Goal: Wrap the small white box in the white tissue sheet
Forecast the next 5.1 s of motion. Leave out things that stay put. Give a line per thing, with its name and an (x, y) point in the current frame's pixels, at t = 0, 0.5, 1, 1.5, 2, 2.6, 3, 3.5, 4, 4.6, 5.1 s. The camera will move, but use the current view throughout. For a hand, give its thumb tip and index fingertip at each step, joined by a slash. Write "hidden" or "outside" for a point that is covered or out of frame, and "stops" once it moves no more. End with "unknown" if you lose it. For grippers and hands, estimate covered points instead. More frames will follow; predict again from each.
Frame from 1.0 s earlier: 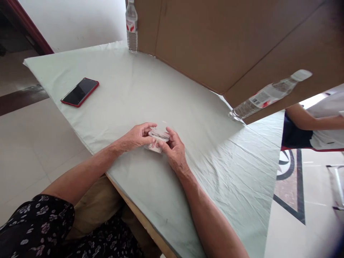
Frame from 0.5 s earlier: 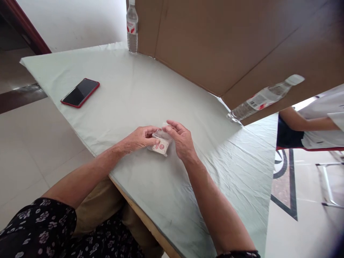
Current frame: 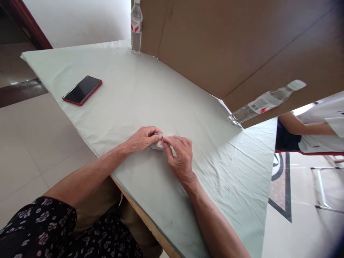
small white box with red logo: (160, 143) (164, 142) (163, 139) (163, 140) (161, 140) (163, 141) (166, 145) (160, 151) (164, 151) (164, 147) (162, 141)
white tissue sheet: (160, 143) (164, 142) (162, 139) (163, 140) (161, 139) (161, 141) (167, 140) (167, 140) (165, 143) (168, 137) (170, 129)
left hand: (164, 137)/(163, 139) (162, 137)/(163, 137) (154, 132)/(157, 121) (156, 145)/(164, 121) (154, 146)/(162, 121) (155, 147)/(167, 124) (157, 148)/(171, 123) (166, 139)/(167, 132) (161, 133)/(165, 129) (161, 139)/(157, 136) (142, 128)/(142, 131)
right hand: (167, 143)/(162, 140) (160, 151)/(171, 126) (158, 149)/(170, 127) (162, 147)/(170, 129) (167, 144)/(171, 132) (167, 140)/(164, 141) (181, 123)/(177, 123) (186, 107)/(183, 108) (174, 134)/(175, 139) (177, 134)/(175, 137) (189, 132)/(187, 135)

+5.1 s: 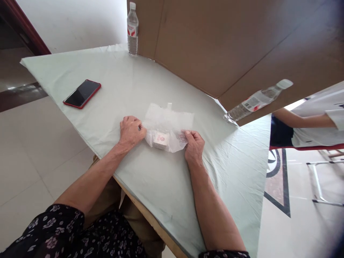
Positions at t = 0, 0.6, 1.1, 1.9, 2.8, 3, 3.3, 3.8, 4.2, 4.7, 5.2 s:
small white box with red logo: (161, 140) (163, 141) (163, 141) (205, 142) (205, 142) (205, 142) (204, 141) (164, 141) stops
white tissue sheet: (168, 128) (169, 132) (165, 138) (162, 143) stops
left hand: (141, 129)/(141, 131) (155, 132)/(156, 120) (156, 131)/(161, 131) (157, 155)/(162, 129) (156, 154)/(161, 133) (155, 158)/(161, 132) (154, 158)/(161, 131) (154, 159)/(162, 130) (154, 158)/(162, 129) (155, 152)/(161, 134) (151, 153)/(154, 155)
right hand: (186, 131)/(185, 134) (187, 129)/(186, 126) (168, 165)/(163, 166) (202, 142)/(210, 135) (161, 165)/(167, 140) (173, 154)/(178, 137) (199, 141)/(210, 134) (163, 148)/(165, 132) (164, 147)/(163, 131) (163, 148)/(165, 129) (177, 141)/(172, 130)

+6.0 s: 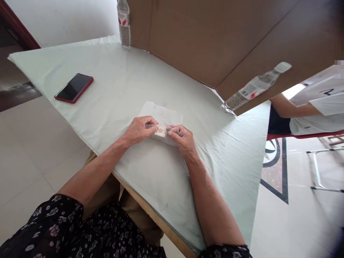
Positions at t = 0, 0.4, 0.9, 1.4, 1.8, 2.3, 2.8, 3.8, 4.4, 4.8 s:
small white box with red logo: (160, 132) (157, 135) (156, 136) (150, 136) (149, 136) (149, 136) (149, 135) hidden hidden hidden
white tissue sheet: (160, 124) (157, 125) (157, 128) (154, 126) (153, 125) (154, 124) (155, 125) (158, 125) (163, 125) (166, 130)
left hand: (157, 129)/(155, 130) (155, 131)/(153, 132) (154, 132)/(153, 130) (134, 128)/(135, 122) (138, 130)/(130, 123) (142, 133)/(131, 134) (140, 132)/(134, 133) (149, 127)/(144, 126) (150, 134)/(155, 133) (153, 133)/(155, 134)
right hand: (167, 132)/(171, 134) (166, 134)/(170, 136) (173, 131)/(174, 126) (154, 142)/(150, 134) (153, 140)/(149, 133) (153, 140)/(148, 133) (154, 140)/(149, 133) (154, 141)/(149, 132) (155, 143)/(150, 136) (178, 137)/(181, 133)

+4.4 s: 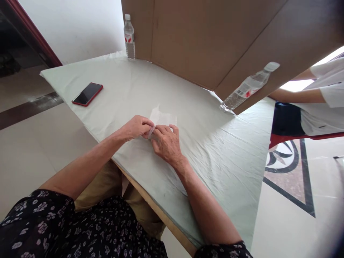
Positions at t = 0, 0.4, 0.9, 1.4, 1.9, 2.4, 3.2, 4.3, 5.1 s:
left hand: (149, 129)/(154, 129) (153, 130)/(155, 131) (154, 131)/(155, 132) (155, 131)/(156, 132) (154, 131)/(156, 133) (156, 130)/(158, 121) (157, 130)/(160, 123) (156, 129)/(162, 125) (156, 131)/(159, 130)
right hand: (154, 138)/(150, 133) (176, 133)/(179, 131) (172, 134)/(181, 131) (168, 130)/(179, 123) (157, 125)/(167, 117) (159, 135)/(153, 119) (160, 122)/(158, 124) (160, 116)/(166, 119) (158, 113)/(160, 113)

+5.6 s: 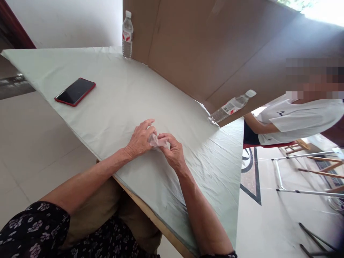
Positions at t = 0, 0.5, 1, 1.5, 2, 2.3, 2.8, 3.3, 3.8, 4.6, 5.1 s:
small white box with red logo: hidden hidden (154, 146) (153, 144) (153, 142) (154, 142) (154, 139) (153, 140) (154, 139) (153, 136) (153, 136)
white tissue sheet: (158, 142) (154, 145) (156, 142) (155, 136) (154, 137) (154, 137) (154, 138) (152, 140) (154, 139) (152, 136) (152, 136)
left hand: (157, 140)/(156, 135) (148, 147)/(154, 140) (155, 133)/(148, 138) (155, 139)/(155, 124) (153, 137)/(153, 122) (154, 138)/(154, 122) (154, 132)/(155, 127) (154, 130)/(156, 126) (152, 131)/(155, 126) (139, 130)/(144, 120) (114, 136)/(106, 123)
right hand: (159, 143)/(158, 143) (157, 151)/(154, 146) (162, 137)/(160, 134) (158, 140)/(161, 128) (161, 134)/(162, 127) (159, 123)/(159, 121) (159, 129)/(158, 124) (159, 138)/(153, 136) (150, 147)/(158, 124) (176, 128)/(174, 124) (173, 129)/(173, 125)

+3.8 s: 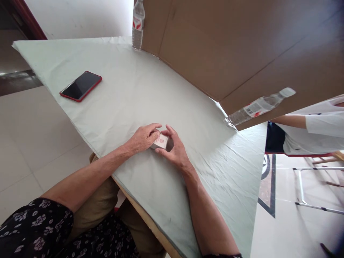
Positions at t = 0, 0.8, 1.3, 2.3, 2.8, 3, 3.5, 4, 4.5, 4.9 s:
white tissue sheet: (160, 141) (159, 138) (159, 138) (160, 138) (161, 138) (162, 140) (166, 136) (168, 133) (164, 136) (167, 132)
left hand: (159, 132)/(162, 127) (144, 130)/(150, 118) (118, 136)/(110, 121) (155, 145)/(161, 121) (156, 144)/(167, 122) (155, 144)/(169, 124) (157, 145)/(169, 120) (162, 139)/(165, 127) (162, 128)/(165, 127) (160, 130)/(158, 128)
right hand: (156, 150)/(165, 125) (186, 131)/(184, 125) (183, 131)/(183, 126) (175, 135)/(175, 130) (165, 139)/(166, 134) (169, 136)/(166, 136) (177, 121)/(174, 122) (178, 105)/(176, 108) (164, 129)/(172, 132) (179, 129)/(180, 134)

